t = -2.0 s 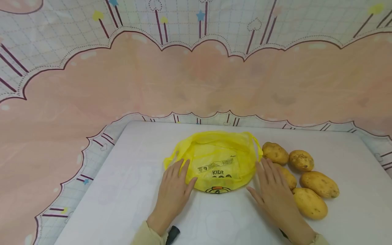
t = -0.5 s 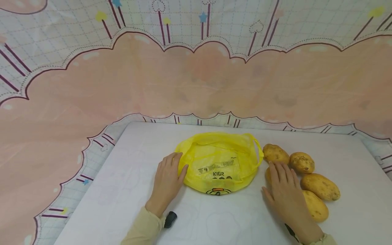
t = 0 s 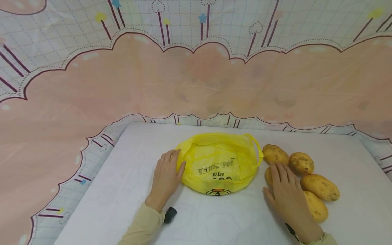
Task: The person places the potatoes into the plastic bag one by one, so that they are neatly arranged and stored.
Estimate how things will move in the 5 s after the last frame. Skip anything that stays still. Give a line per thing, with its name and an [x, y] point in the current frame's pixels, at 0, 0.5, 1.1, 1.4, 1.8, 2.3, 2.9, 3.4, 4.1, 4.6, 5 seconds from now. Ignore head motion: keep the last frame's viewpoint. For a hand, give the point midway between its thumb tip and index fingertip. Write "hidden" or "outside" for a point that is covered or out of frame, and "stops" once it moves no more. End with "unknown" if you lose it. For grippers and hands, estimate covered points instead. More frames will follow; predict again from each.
yellow-brown potato: [279, 178] [279, 178] [280, 176] [280, 176] [280, 175] [279, 176] [278, 170] [276, 158] [271, 159] [264, 160] [256, 159]
right hand: [264, 176] [266, 176] [269, 174] [272, 174] [269, 173] [268, 174] [264, 169] [264, 161] [260, 160] [253, 161] [245, 161]

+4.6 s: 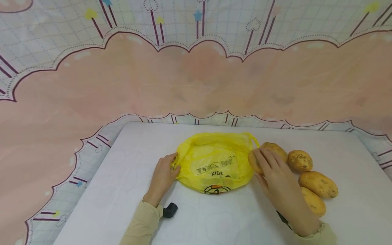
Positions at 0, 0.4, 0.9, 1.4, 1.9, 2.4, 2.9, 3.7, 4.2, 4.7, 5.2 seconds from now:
yellow-brown potato: [262, 162] [253, 161] [243, 161] [235, 160] [228, 158] [221, 155] [217, 154] [209, 151] [204, 151] stops
right hand: [251, 162] [243, 162] [232, 161] [225, 161] [217, 159] [210, 156] [207, 155] [199, 152] [195, 152] stops

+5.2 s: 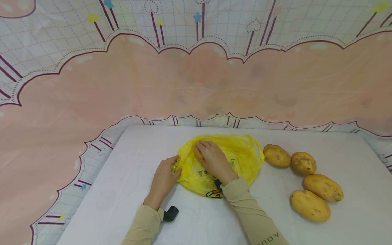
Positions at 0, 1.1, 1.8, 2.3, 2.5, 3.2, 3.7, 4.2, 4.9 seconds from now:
right hand: [194, 152] [192, 153] [194, 153] [199, 153] [203, 154] [213, 153] [222, 155] [230, 153] [240, 147]

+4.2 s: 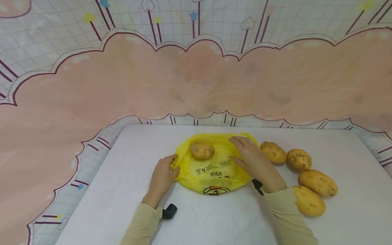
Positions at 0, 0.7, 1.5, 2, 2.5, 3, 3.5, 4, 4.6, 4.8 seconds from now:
yellow-brown potato: [273, 153] [273, 153] [273, 153] [273, 153] [273, 151] [273, 151] [273, 151] [273, 151] [273, 147] [271, 145]
right hand: [227, 149] [236, 143] [252, 141] [257, 142] [259, 146] [260, 147] [260, 150] [261, 150] [263, 145] [263, 143]

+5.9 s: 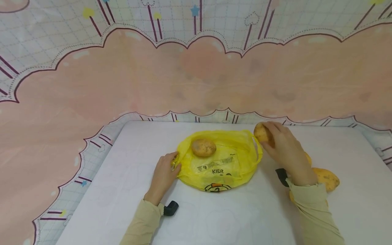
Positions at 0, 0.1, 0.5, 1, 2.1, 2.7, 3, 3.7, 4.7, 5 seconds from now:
yellow-brown potato: [265, 135] [264, 133] [258, 132] [249, 129] [233, 143] [230, 147] stops
right hand: [258, 134] [257, 133] [251, 131] [242, 129] [225, 143] [221, 147] [219, 147] [217, 147] [219, 147] [221, 147]

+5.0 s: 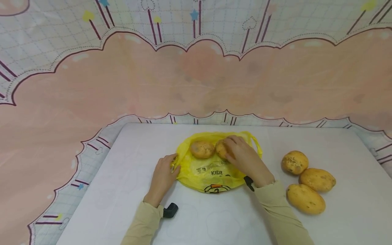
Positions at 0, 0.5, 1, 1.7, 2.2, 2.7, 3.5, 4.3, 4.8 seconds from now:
right hand: [220, 148] [222, 150] [225, 152] [232, 156] [238, 159] [244, 162] [258, 166] [280, 176] [290, 179]

